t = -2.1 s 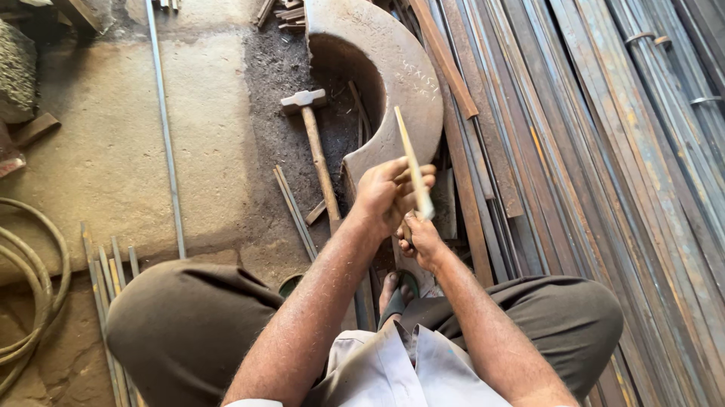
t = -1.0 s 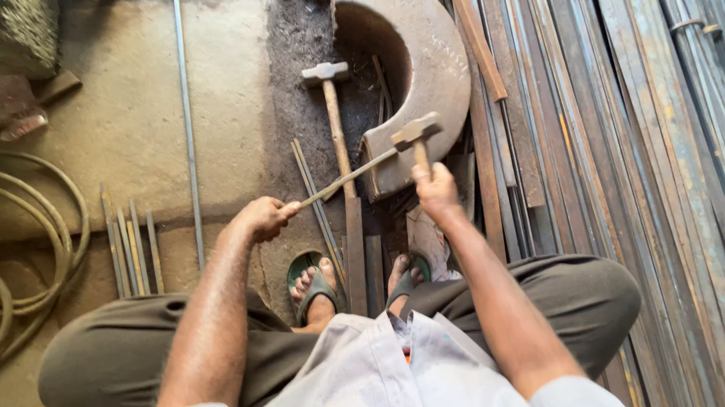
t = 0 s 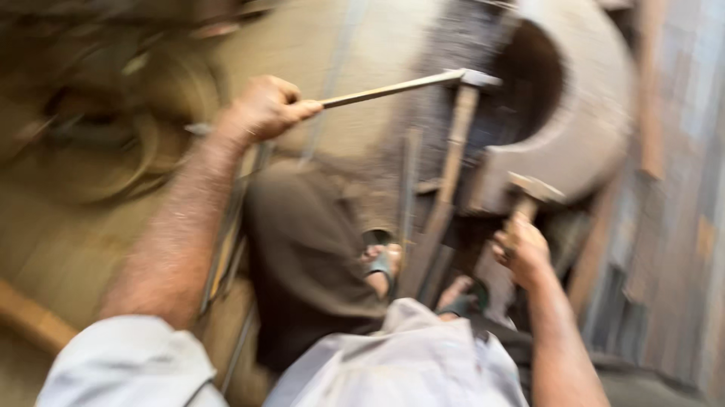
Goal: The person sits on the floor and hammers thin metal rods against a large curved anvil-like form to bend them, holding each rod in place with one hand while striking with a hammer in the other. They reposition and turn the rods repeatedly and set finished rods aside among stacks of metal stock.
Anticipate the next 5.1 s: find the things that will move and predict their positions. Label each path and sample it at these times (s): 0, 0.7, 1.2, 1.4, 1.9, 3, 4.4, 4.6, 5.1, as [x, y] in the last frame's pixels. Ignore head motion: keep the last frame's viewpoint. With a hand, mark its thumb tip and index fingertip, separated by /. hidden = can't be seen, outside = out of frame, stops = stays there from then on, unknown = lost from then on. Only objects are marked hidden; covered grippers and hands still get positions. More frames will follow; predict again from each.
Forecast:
short-handled steel hammer: [527, 205] [538, 205] [530, 210] [527, 211] [524, 218] [526, 218] [544, 211] [619, 188] [569, 161]
thin square metal rod: [331, 103] [239, 212] hidden hidden hidden hidden hidden hidden hidden
left hand: [316, 111]/[293, 117] [255, 214]/[241, 209] [350, 121]/[340, 127] [406, 192]/[402, 185] [402, 221]/[391, 213] [403, 226]/[396, 217] [400, 183]/[385, 187] [400, 187]/[382, 195] [404, 189]/[388, 197]
right hand: [516, 216]/[509, 223] [522, 224]/[522, 228] [507, 224]/[516, 234] [509, 225]/[518, 236] [507, 233]/[518, 242] [507, 232]/[518, 241] [540, 219]/[528, 230] [598, 218]/[591, 214] [545, 194]/[552, 195]

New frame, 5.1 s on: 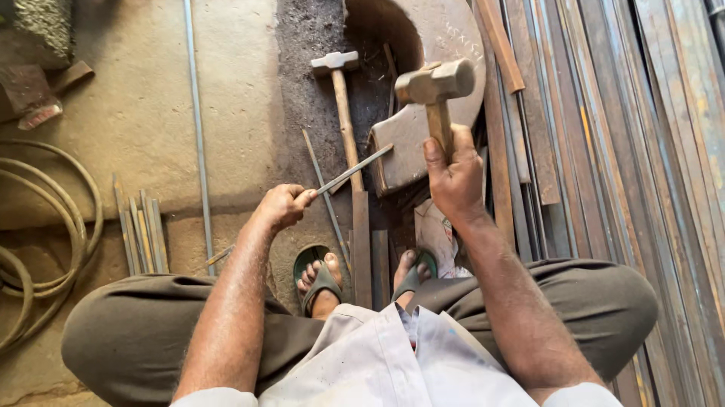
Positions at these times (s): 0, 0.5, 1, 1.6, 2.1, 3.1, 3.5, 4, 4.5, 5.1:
short-handled steel hammer: [437, 111] [484, 99] [428, 165] [431, 199] [427, 188] [421, 166] [428, 173] [440, 173] [449, 166] [410, 154]
thin square metal rod: [301, 203] [314, 199] [353, 177] [463, 142] [470, 132] [424, 140] [126, 84] [153, 302] [167, 228] [167, 228]
left hand: [315, 194]/[305, 207] [325, 192]/[317, 212] [352, 178]/[345, 189] [455, 152]/[470, 152] [460, 140]/[473, 135] [430, 167]/[435, 173] [174, 101]/[153, 73] [193, 307]/[176, 302] [133, 256]/[128, 265] [335, 198]/[335, 197]
right hand: [430, 149]/[439, 146] [471, 141]/[469, 148] [427, 180]/[425, 194] [414, 205]/[416, 208] [414, 198]/[415, 213] [416, 189]/[414, 185] [416, 188]/[421, 193] [428, 189]/[432, 192] [453, 182]/[464, 166] [421, 144]/[429, 138]

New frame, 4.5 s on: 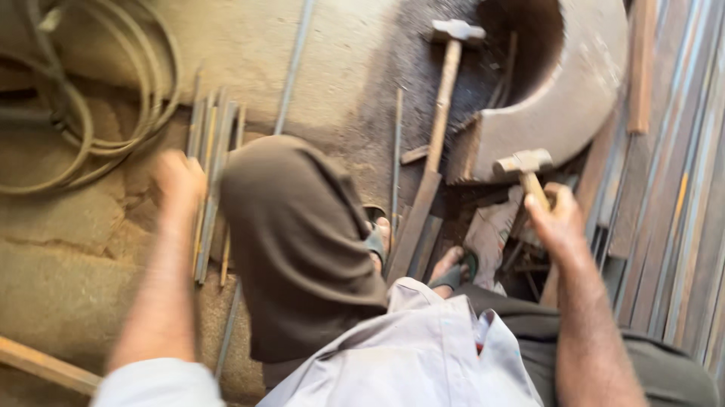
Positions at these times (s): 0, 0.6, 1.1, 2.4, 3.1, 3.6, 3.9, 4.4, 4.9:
short-handled steel hammer: [530, 181] [506, 155] [498, 157] [541, 174] [544, 160] [590, 154] [513, 167] [509, 186] [509, 202]
thin square metal rod: [397, 158] [397, 158] [405, 158] [391, 151] [389, 151] [389, 155] [397, 154] [544, 172] [627, 151]
left hand: [196, 150]/[187, 156] [400, 169]/[399, 169] [393, 177]/[387, 176] [389, 150]/[365, 150] [388, 152]/[359, 152] [389, 144]/[362, 164] [397, 141]/[376, 156] [521, 158]/[528, 166] [567, 153]/[580, 161]
right hand: [529, 198]/[544, 187] [523, 148]/[532, 145] [512, 148]/[519, 139] [536, 189]/[526, 195] [520, 178]/[533, 176] [554, 182]/[557, 180] [500, 184]/[494, 193] [496, 202]/[488, 211] [497, 204]/[489, 214]

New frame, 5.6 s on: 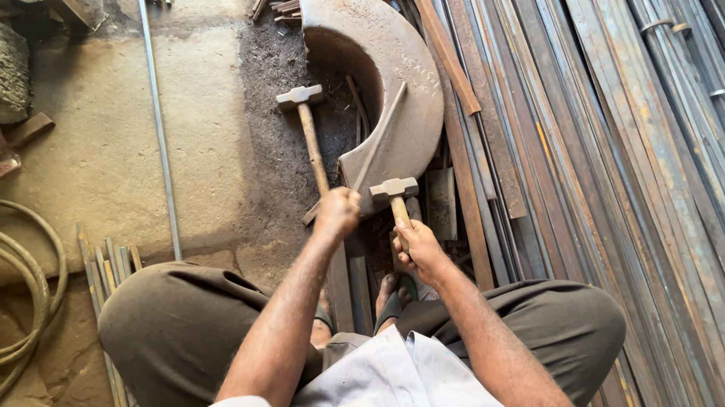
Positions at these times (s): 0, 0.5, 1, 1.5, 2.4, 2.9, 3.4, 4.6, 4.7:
short-handled steel hammer: [399, 207] [396, 194] [393, 121] [399, 117] hidden hidden [395, 198] [438, 89] [429, 98]
thin square metal rod: [358, 187] [355, 167] [358, 169] [351, 173] [422, 118] [420, 118] [438, 95] [351, 163] [351, 164]
left hand: [359, 189]/[357, 198] [350, 167]/[345, 182] [351, 174]/[348, 190] [341, 185]/[338, 202] [423, 140]/[436, 137] [420, 135]/[438, 129] [403, 128]/[383, 111] [343, 168]/[338, 183] [343, 167]/[339, 182]
right hand: [399, 220]/[397, 233] [402, 204]/[395, 216] [393, 145]/[407, 145] [390, 141]/[405, 143] [405, 193]/[418, 174] [417, 132]/[431, 113] [430, 96]/[434, 96] [426, 126]/[430, 126] [409, 127]/[419, 123]

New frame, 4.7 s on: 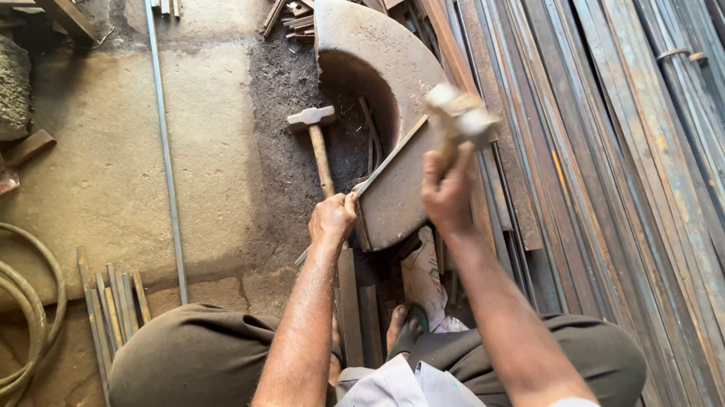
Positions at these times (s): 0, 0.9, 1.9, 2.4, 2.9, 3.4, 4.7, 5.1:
short-handled steel hammer: [453, 136] [424, 133] [414, 251] [416, 244] [414, 224] [428, 134] [424, 239] [418, 230]
thin square metal rod: [362, 189] [353, 208] [435, 175] [426, 193] [372, 181] [371, 188] [439, 170] [413, 203]
left hand: [354, 192]/[349, 206] [345, 213]/[341, 227] [427, 179]/[445, 182] [424, 200]/[438, 198] [356, 210]/[362, 180] [359, 215]/[362, 183] [434, 182]/[449, 180] [406, 195]/[426, 206]
right hand: [427, 159]/[437, 154] [409, 155]/[423, 158] [410, 238]/[407, 249] [410, 237]/[403, 251] [418, 229]/[406, 242] [422, 156]/[433, 155] [420, 235]/[411, 247] [412, 234]/[406, 245]

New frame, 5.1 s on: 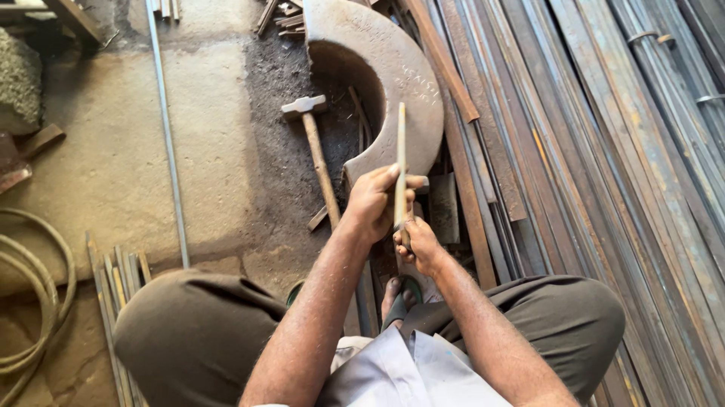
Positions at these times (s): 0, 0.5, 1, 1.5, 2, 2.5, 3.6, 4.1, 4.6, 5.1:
short-handled steel hammer: [408, 203] [407, 222] [411, 197] [440, 102] [415, 167] [466, 136] [440, 94] [428, 170] [416, 201] hidden
thin square metal rod: [401, 175] [419, 152] [354, 185] [344, 199] [341, 200] [320, 238] [321, 238] [325, 233] [419, 178] [435, 160]
left hand: [394, 168]/[413, 178] [413, 154]/[430, 156] [353, 193]/[346, 202] [340, 207]/[338, 225] [337, 207]/[330, 218] [314, 248]/[293, 275] [312, 263]/[294, 276] [313, 264]/[296, 264] [414, 188]/[423, 183] [429, 162]/[445, 165]
right hand: [403, 210]/[398, 222] [410, 212]/[404, 223] [413, 205]/[407, 211] [432, 134]/[435, 127] [409, 184]/[411, 194] [464, 168]/[458, 175] [436, 133]/[434, 142] [425, 185]/[425, 198] [408, 224]/[406, 230] [403, 225]/[404, 235]

